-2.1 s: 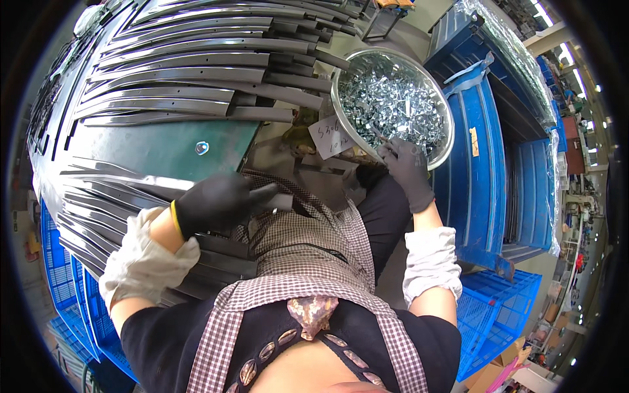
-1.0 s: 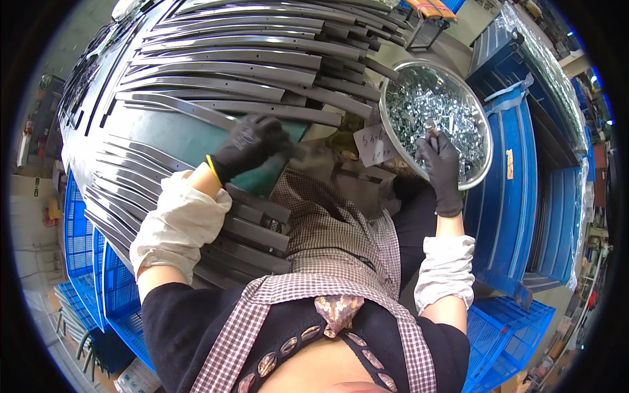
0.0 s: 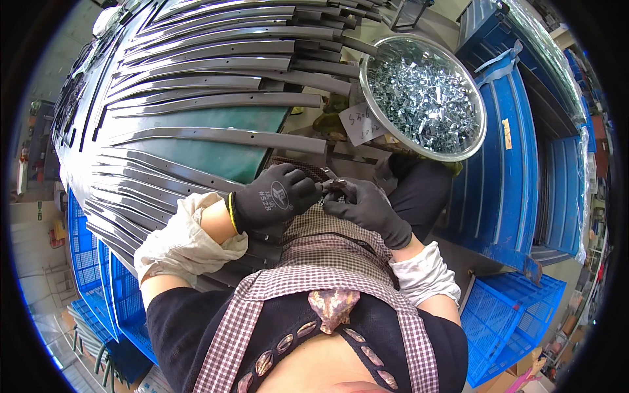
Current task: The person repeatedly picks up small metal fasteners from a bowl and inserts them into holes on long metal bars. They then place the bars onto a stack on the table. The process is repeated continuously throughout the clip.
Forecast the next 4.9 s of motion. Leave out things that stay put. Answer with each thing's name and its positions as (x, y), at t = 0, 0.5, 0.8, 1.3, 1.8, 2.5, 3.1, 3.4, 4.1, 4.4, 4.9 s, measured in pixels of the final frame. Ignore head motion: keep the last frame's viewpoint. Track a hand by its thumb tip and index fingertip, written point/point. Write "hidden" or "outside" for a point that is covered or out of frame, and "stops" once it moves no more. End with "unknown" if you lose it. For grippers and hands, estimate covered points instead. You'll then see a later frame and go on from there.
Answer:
long curved dark metal bar: (211, 136) (213, 135) (215, 135) (215, 135) (216, 135) (184, 183) hidden hidden hidden hidden hidden
long curved dark metal bar: (208, 101) (208, 101) (208, 101) (208, 101) (208, 101) (208, 101) (206, 103) (212, 121) (210, 137) (212, 137) (217, 137)
thin metal insertion tool: (336, 184) (337, 155) (330, 150) (347, 170) (342, 166) (426, 124) hidden hidden hidden hidden (346, 179)
left hand: (303, 199)/(321, 191) (293, 162)/(302, 135) (298, 169)/(309, 144) (295, 166)/(309, 142) (296, 165)/(309, 145) (273, 216)/(291, 189) (257, 117)/(261, 95) (269, 134)/(273, 119) (277, 160)/(290, 139) (278, 159)/(290, 135) (315, 206)/(329, 186)
right hand: (323, 208)/(321, 193) (337, 167)/(336, 148) (327, 164)/(324, 153) (354, 175)/(354, 175) (344, 174)/(342, 165) (416, 123)/(422, 125) (412, 89)/(410, 80) (412, 93)/(414, 88) (418, 94)/(421, 97) (432, 94)/(434, 93) (335, 195)/(328, 175)

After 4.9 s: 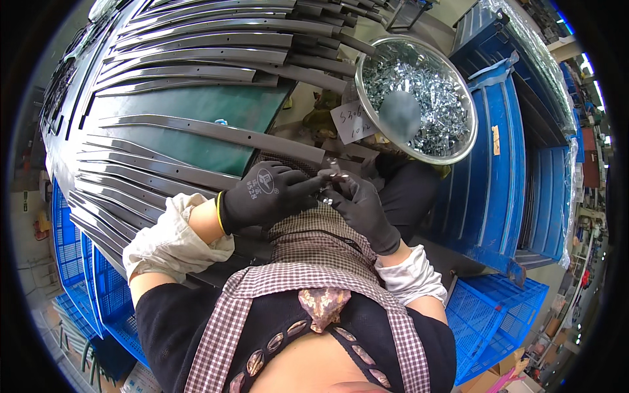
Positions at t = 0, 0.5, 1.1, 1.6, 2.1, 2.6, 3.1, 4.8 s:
thin metal insertion tool: (336, 178) (332, 178) (333, 173) (330, 152) (337, 169) (386, 152) (403, 83) (330, 176)
left hand: (304, 204)/(319, 184) (294, 195)/(314, 179) (289, 169)/(300, 144) (287, 164)/(302, 140) (285, 162)/(300, 141) (283, 169)/(303, 145) (245, 214)/(263, 189) (299, 192)/(317, 175)
right hand: (324, 193)/(318, 173) (317, 207)/(315, 184) (331, 173)/(331, 153) (336, 163)/(338, 159) (334, 174)/(336, 169) (388, 151)/(392, 152) (407, 87)/(410, 86) (316, 200)/(315, 178)

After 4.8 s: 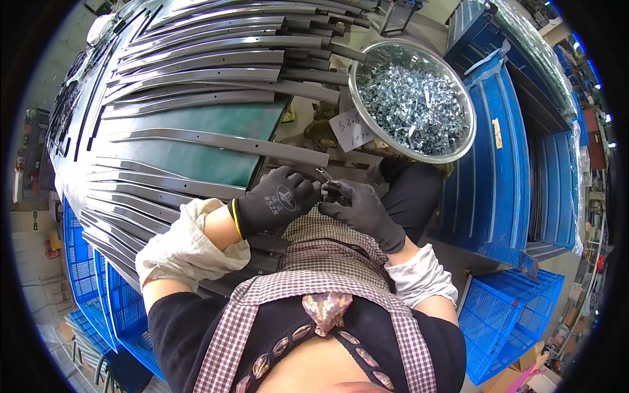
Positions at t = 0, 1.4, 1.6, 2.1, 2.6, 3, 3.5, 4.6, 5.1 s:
long curved dark metal bar: (211, 140) (215, 141) (214, 141) (210, 145) (173, 207) hidden hidden hidden hidden
long curved dark metal bar: (187, 100) (187, 100) (187, 100) (187, 100) (187, 100) (187, 100) (202, 128) (216, 147) (216, 147)
thin metal insertion tool: (332, 184) (346, 172) (344, 175) (360, 171) (405, 105) (412, 100) (420, 94) (332, 185) (338, 192)
left hand: (303, 201)/(319, 184) (295, 168)/(304, 146) (294, 170)/(305, 149) (292, 171)/(307, 153) (256, 223)/(269, 205) (238, 131)/(241, 111) (262, 141)/(263, 126) (302, 212)/(314, 204) (309, 203)/(327, 183)
right hand: (319, 208)/(318, 187) (354, 180)/(353, 178) (347, 181)/(346, 178) (362, 178)/(367, 176) (400, 105)/(405, 104) (394, 95)/(398, 94) (411, 92)/(411, 88) (327, 217)/(323, 186) (334, 210)/(335, 180)

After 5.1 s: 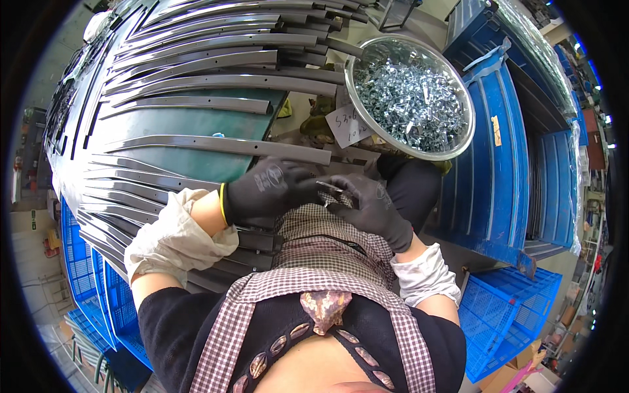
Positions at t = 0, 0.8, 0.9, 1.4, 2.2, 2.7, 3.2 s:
long curved dark metal bar: (211, 143) (213, 146) (214, 146) (212, 145) (185, 141) hidden hidden
long curved dark metal bar: (185, 102) (185, 102) (185, 102) (185, 102) (185, 102) (185, 102) (209, 127)
thin metal insertion tool: (334, 189) (330, 157) (334, 159) (343, 174) (408, 132) (392, 95) (419, 92)
left hand: (304, 201)/(323, 179) (288, 175)/(302, 150) (289, 173)/(302, 147) (291, 175)/(305, 149) (245, 155)/(250, 138) (225, 121)/(225, 102) (278, 159)/(288, 138)
right hand: (330, 208)/(331, 177) (332, 168)/(333, 162) (342, 168)/(343, 163) (345, 181)/(347, 176) (401, 134)/(406, 135) (392, 95)/(395, 96) (408, 100)/(406, 101)

